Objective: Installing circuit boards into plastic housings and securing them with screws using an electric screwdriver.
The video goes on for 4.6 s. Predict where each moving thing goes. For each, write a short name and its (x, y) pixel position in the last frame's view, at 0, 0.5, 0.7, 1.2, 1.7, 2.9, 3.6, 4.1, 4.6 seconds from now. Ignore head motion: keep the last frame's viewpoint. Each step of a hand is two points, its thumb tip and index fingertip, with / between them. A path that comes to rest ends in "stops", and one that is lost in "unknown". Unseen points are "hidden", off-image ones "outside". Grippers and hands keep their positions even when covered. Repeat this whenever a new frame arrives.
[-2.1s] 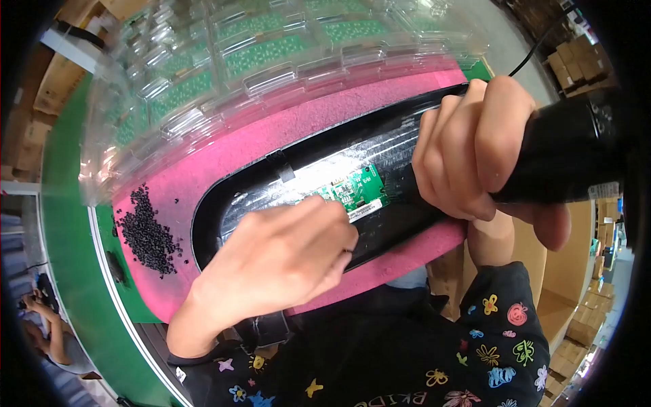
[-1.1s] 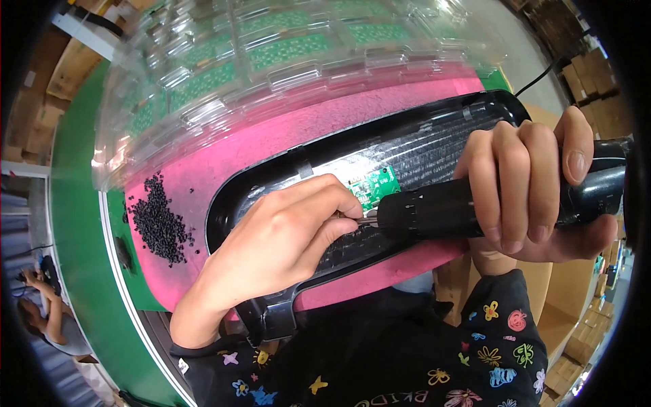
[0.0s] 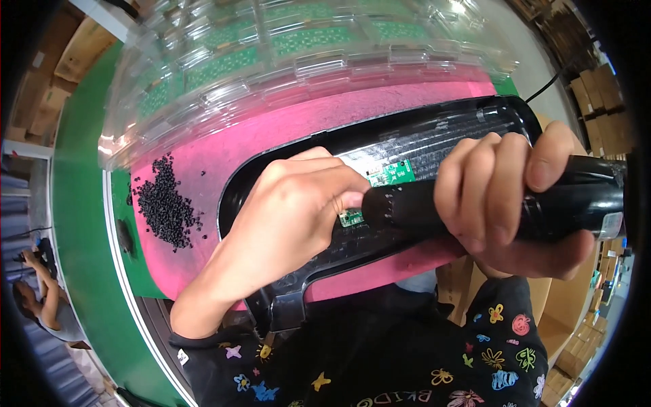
black electric screwdriver: (493, 203) (495, 218) (481, 216) (488, 210) (497, 178) (478, 119) (442, 75) stops
black plastic housing: (376, 183) (369, 194) (360, 196) (370, 197) (369, 201) (367, 202) (386, 196) (390, 194) hidden
empty cardboard box: (565, 290) (565, 290) (565, 290) (565, 290) (565, 290) (565, 290) (565, 290) (538, 244) (535, 259)
left hand: (357, 200)/(362, 194) (337, 152)/(348, 141) (335, 156)/(330, 146) (328, 202)/(322, 190) (347, 187)/(345, 174) (296, 149)/(297, 131) (302, 166)/(297, 150) (300, 165)/(285, 158) (84, 263)/(71, 258)
right hand: (588, 255)/(544, 157) (526, 335)/(482, 210) (407, 354)/(393, 211) (550, 344)/(469, 189) unknown

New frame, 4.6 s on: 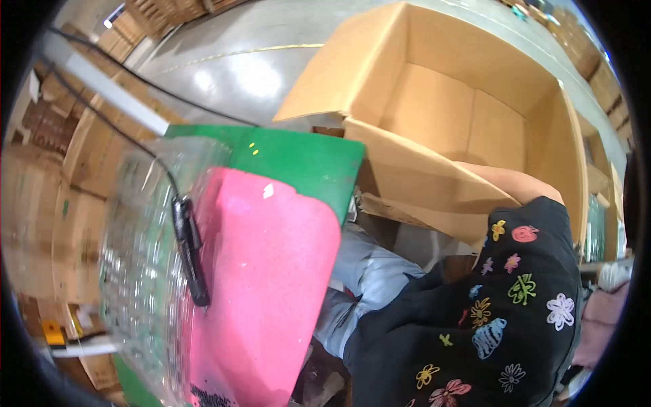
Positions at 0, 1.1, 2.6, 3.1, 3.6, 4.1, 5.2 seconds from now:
empty cardboard box: (453, 127) (480, 84) (499, 88) stops
cardboard box of housings: (407, 216) (407, 216) (446, 187) (447, 184) (445, 162) (444, 159) (441, 171)
left hand: outside outside (439, 265)/(441, 251) (422, 276)/(426, 263) (411, 236)/(412, 227) (348, 243)/(353, 240) (332, 247)/(333, 240)
right hand: (426, 137)/(430, 143) (469, 139)/(457, 121) (439, 280)/(433, 260) (417, 287)/(417, 269) (405, 257)/(404, 241) (401, 252)/(391, 228) (435, 236)/(432, 227)

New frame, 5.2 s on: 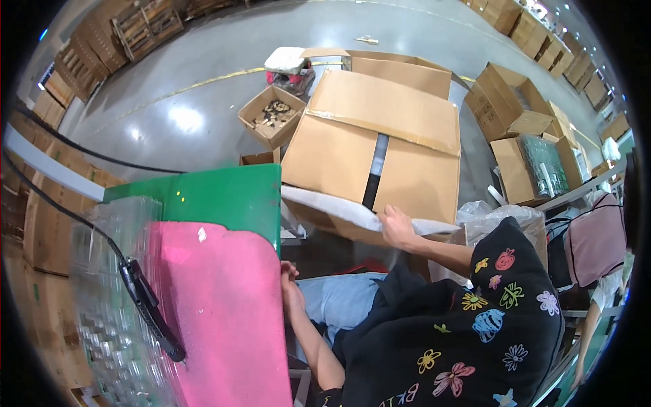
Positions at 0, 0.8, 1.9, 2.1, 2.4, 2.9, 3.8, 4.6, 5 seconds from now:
cardboard box of housings: (374, 163) (380, 151) (361, 156) (320, 292) stops
black plastic housing: hidden (407, 187) (407, 187) (372, 180) (376, 171) (302, 116) (278, 172) (230, 365) (233, 371)
left hand: (286, 268)/(285, 262) (282, 271)/(284, 265) (288, 269)/(289, 265) (281, 268)/(287, 256) (287, 270)/(288, 263) (297, 264)/(294, 256) (323, 310)/(262, 312) (207, 389)/(193, 389) (206, 390)/(204, 395)
right hand: (386, 227)/(380, 220) (467, 182)/(479, 172) (339, 78)/(335, 92) (371, 179)/(371, 169) (379, 166)/(382, 163) (331, 110)/(314, 98) (334, 78)/(325, 62) (184, 371)/(170, 369) (102, 349)/(90, 346)

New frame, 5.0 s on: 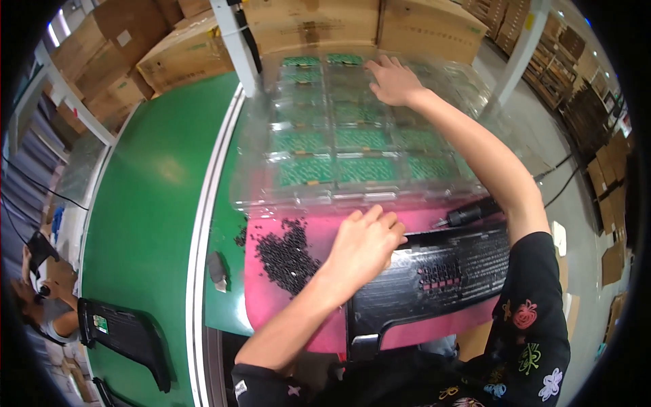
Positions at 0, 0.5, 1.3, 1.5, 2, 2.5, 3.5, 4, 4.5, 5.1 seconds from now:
black electric screwdriver: (480, 211) (480, 211) (480, 211) (480, 211) (480, 211) (480, 211) (480, 211) (495, 193) (517, 221) (520, 242)
green circuit board: (345, 60) (344, 52) (461, 230) (464, 243) (443, 272) (441, 270) (451, 272) stops
pinch of small black screws: hidden hidden hidden hidden hidden hidden hidden hidden (430, 244) (428, 261)
left hand: (401, 240)/(390, 236) (401, 242)/(394, 237) (416, 254)/(420, 200) (424, 267)/(432, 214) (399, 294)/(414, 261) (403, 294)/(413, 261) (282, 243)/(275, 226) (283, 227)/(283, 222) (422, 246)/(426, 236) (420, 265)/(423, 257)
right hand: (373, 85)/(367, 67) (353, 67)/(352, 55) (474, 248)/(478, 203) (477, 258)/(487, 217) (460, 289)/(463, 257) (457, 288)/(460, 256) (537, 219)/(539, 198) (520, 172)/(545, 148) (551, 190)/(533, 181) (568, 241)/(556, 220)

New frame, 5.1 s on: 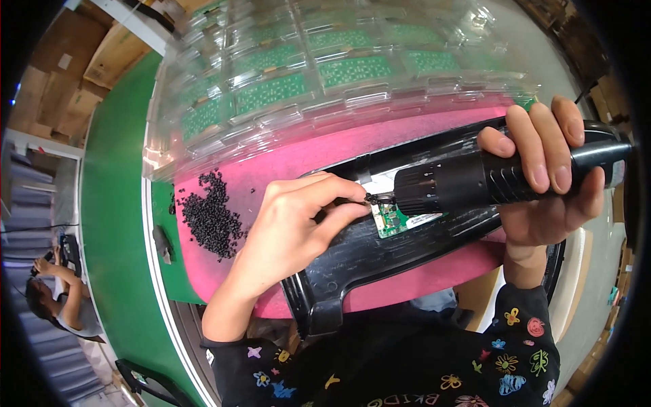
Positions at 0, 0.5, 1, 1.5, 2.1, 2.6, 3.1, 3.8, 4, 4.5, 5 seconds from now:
black electric screwdriver: (503, 173) (501, 178) (528, 176) (547, 147) (528, 127) (525, 174) (515, 193) (489, 168) (487, 156) (476, 127) (472, 190)
green circuit board: (402, 216) (402, 216) (402, 216) (415, 206) (408, 209) (400, 213) stops
pinch of small black screws: (368, 199) (361, 201) hidden hidden hidden hidden (377, 224) hidden hidden hidden hidden
left hand: (358, 206)/(358, 195) (358, 208)/(359, 190) (336, 188)/(331, 187) (372, 243)/(368, 227) (373, 242)/(363, 231) (374, 230)/(369, 220) (380, 238)/(367, 221) (355, 194)/(347, 189) (359, 197)/(352, 190) (359, 201)/(349, 197) (362, 217)/(355, 207)
right hand: (600, 182)/(574, 134) (570, 201)/(545, 144) (603, 234)/(576, 156) (567, 152)/(528, 123) (491, 127)/(479, 114) (596, 171)/(564, 140) (595, 210)/(572, 163) (490, 187)/(467, 136) (438, 182)/(434, 130) (371, 179)/(371, 135) (558, 175)/(506, 133)

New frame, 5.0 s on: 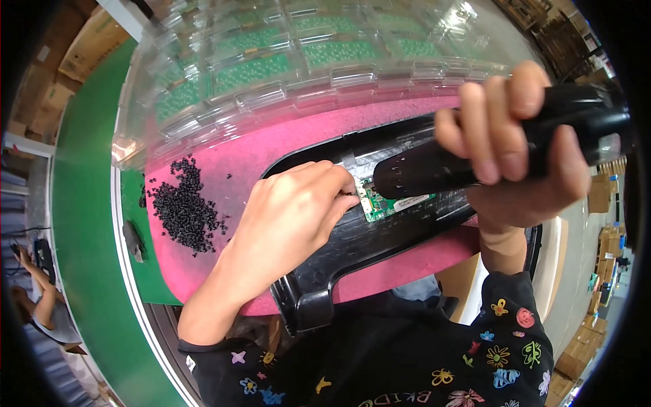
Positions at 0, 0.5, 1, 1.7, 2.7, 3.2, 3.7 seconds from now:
black electric screwdriver: (498, 146) (490, 176) (493, 178) (517, 186) (501, 181) (503, 179) (534, 159)
left hand: (349, 201)/(342, 190) (359, 208)/(352, 190) (334, 187)/(338, 179) (348, 186)/(346, 175) (358, 207)/(353, 193) (361, 208)/(360, 188) (329, 187)/(343, 177)
right hand: (567, 137)/(515, 101) (602, 181)/(565, 128) (569, 144)/(511, 108) (493, 287)/(464, 199) (600, 220)/(576, 165) (616, 231)/(585, 158) (568, 160)/(529, 131)

